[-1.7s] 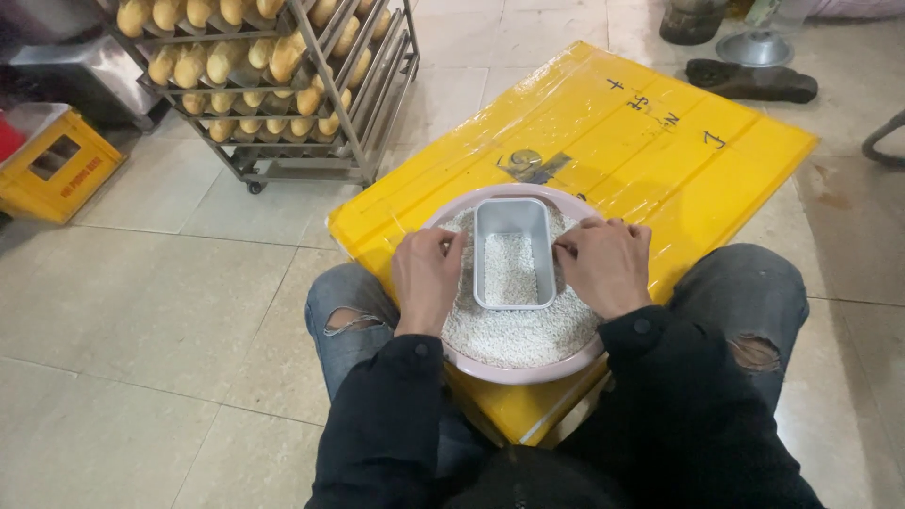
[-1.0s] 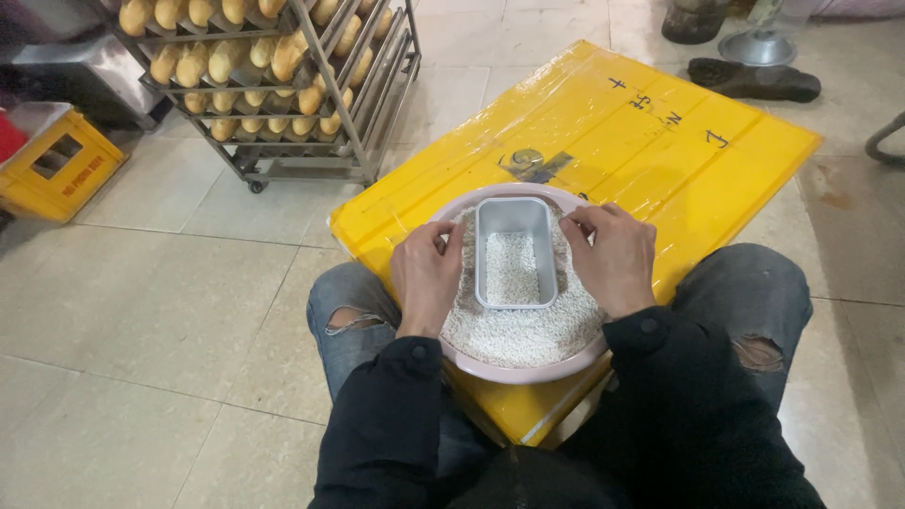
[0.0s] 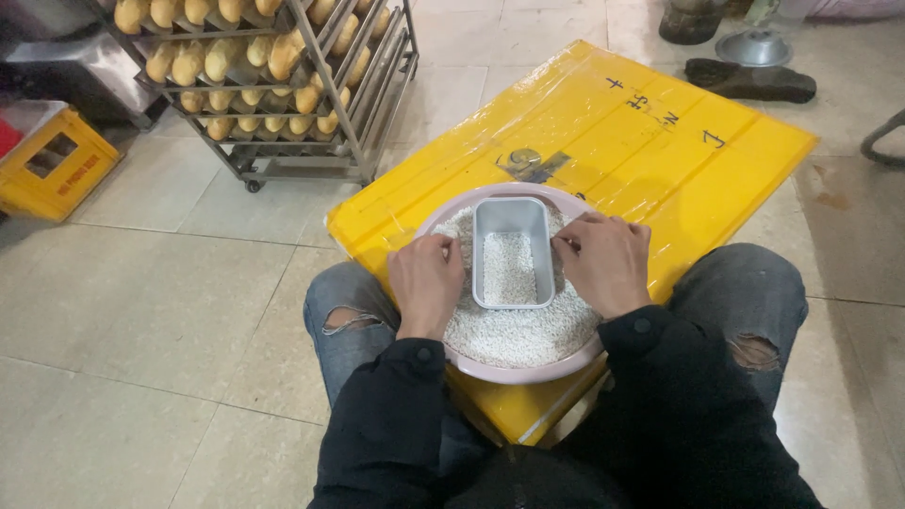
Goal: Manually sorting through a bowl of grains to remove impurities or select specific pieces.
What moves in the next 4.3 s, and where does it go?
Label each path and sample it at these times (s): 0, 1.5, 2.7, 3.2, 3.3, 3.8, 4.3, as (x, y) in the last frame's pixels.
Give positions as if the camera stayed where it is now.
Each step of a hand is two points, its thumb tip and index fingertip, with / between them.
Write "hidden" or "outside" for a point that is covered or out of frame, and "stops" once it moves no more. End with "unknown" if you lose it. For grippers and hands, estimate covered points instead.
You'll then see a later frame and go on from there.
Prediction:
left hand: (453, 242)/(452, 250) (452, 233)/(449, 237) (454, 233)/(453, 239) (491, 240)/(484, 248) (465, 228)/(463, 229) (455, 241)/(453, 251) (454, 232)/(451, 241)
right hand: (559, 246)/(558, 244) (568, 233)/(569, 232) (562, 233)/(567, 232) (555, 214)/(560, 216) (565, 217)/(565, 215) (556, 240)/(557, 242) (564, 233)/(564, 231)

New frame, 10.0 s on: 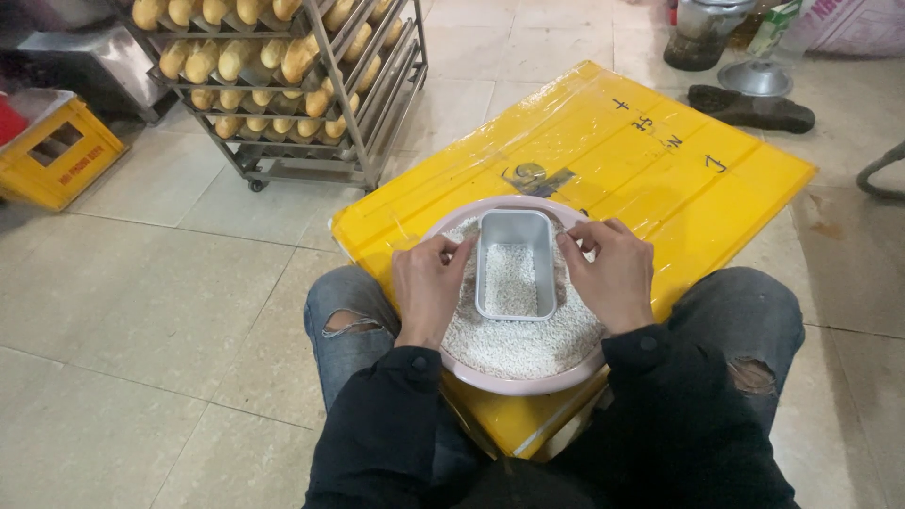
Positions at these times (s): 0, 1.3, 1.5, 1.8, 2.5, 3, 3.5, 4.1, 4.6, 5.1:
left hand: (470, 241)/(460, 254) (491, 250)/(493, 252) (486, 249)/(493, 252) (462, 257)/(460, 270) (457, 247)/(457, 249) (456, 246)/(459, 250) (464, 254)/(461, 262) (459, 245)/(459, 247) (455, 246)/(457, 245) (463, 253)/(463, 258)
right hand: (566, 241)/(572, 236) (552, 243)/(553, 245) (554, 237)/(553, 235) (560, 267)/(559, 265) (573, 240)/(573, 238) (562, 248)/(561, 245) (561, 257)/(567, 256) (571, 241)/(571, 236) (564, 244)/(566, 241) (561, 260)/(564, 260)

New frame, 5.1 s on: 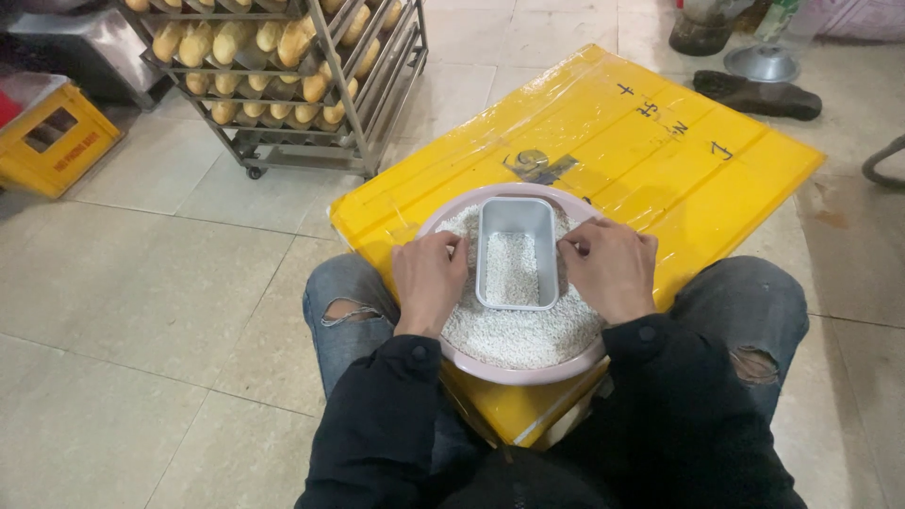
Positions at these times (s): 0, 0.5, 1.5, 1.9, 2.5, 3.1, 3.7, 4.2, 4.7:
left hand: (462, 240)/(462, 246) (503, 243)/(505, 237) (459, 241)/(456, 249) (495, 238)/(491, 240) (464, 245)/(459, 263) (459, 243)/(458, 252) (467, 230)/(464, 236) (498, 243)/(500, 241) (462, 243)/(457, 246)
right hand: (562, 247)/(565, 248) (543, 241)/(538, 236) (568, 242)/(574, 241) (546, 242)/(550, 238) (561, 256)/(562, 255) (568, 236)/(582, 240) (571, 231)/(584, 225) (542, 237)/(539, 239) (574, 236)/(572, 228)

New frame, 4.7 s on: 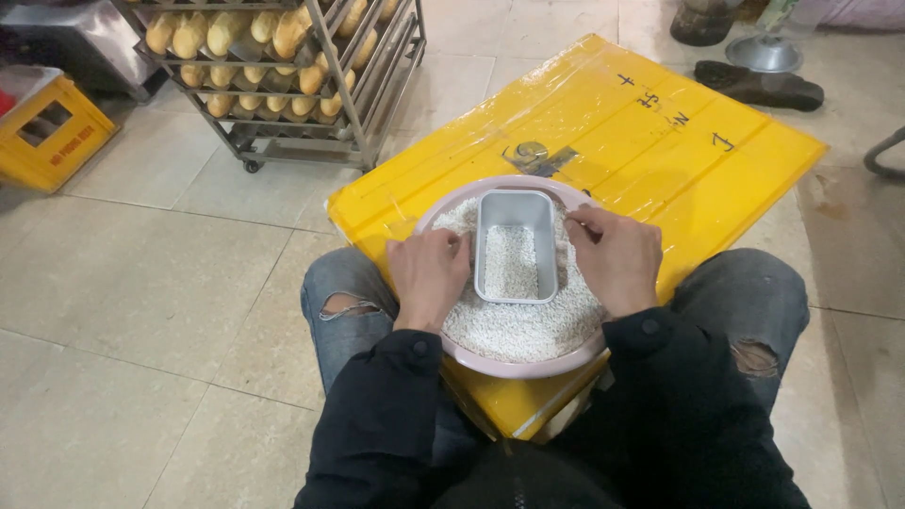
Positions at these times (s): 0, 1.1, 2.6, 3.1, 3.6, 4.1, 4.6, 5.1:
left hand: (462, 236)/(456, 239) (465, 235)/(462, 240) (460, 228)/(449, 239) (469, 220)/(451, 236) (484, 216)/(472, 224) (462, 226)/(451, 242) (469, 227)/(454, 234) (500, 218)/(498, 223)
right hand: (575, 229)/(573, 221) (565, 245)/(563, 241) (568, 231)/(564, 231) (570, 222)/(580, 227) (569, 204)/(576, 203) (571, 232)/(567, 231) (575, 228)/(581, 231) (551, 213)/(544, 213)

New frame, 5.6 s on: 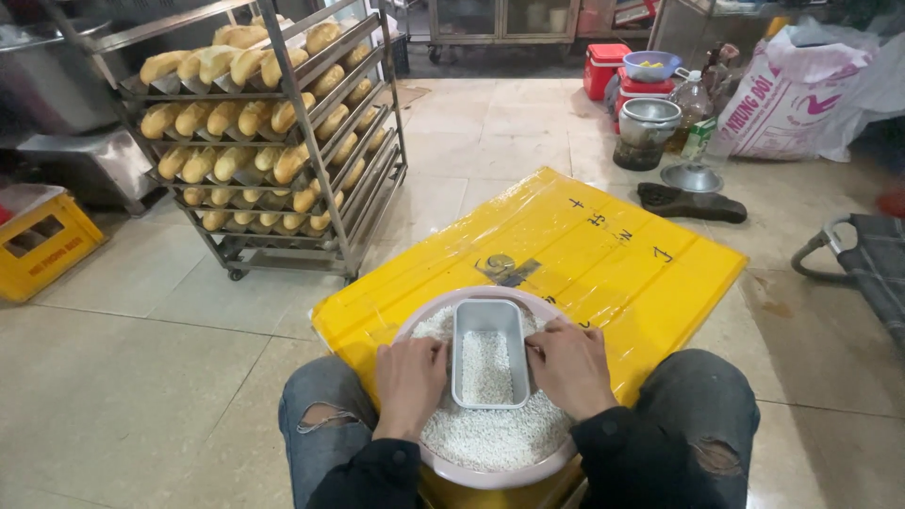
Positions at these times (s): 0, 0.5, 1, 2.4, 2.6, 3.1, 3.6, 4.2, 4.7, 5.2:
left hand: (442, 347)/(434, 351) (445, 340)/(430, 349) (479, 350)/(477, 343) (462, 341)/(456, 333) (444, 348)/(436, 360) (444, 344)/(431, 350) (446, 342)/(434, 349) (449, 344)/(446, 340) (442, 345)/(434, 347) (443, 340)/(431, 348)
right hand: (531, 349)/(530, 346) (534, 345)/(547, 348) (517, 333)/(519, 326) (529, 325)/(532, 319) (531, 345)/(532, 346) (533, 344)/(544, 345) (537, 335)/(547, 338) (525, 329)/(527, 325) (532, 345)/(534, 345) (535, 332)/(552, 329)

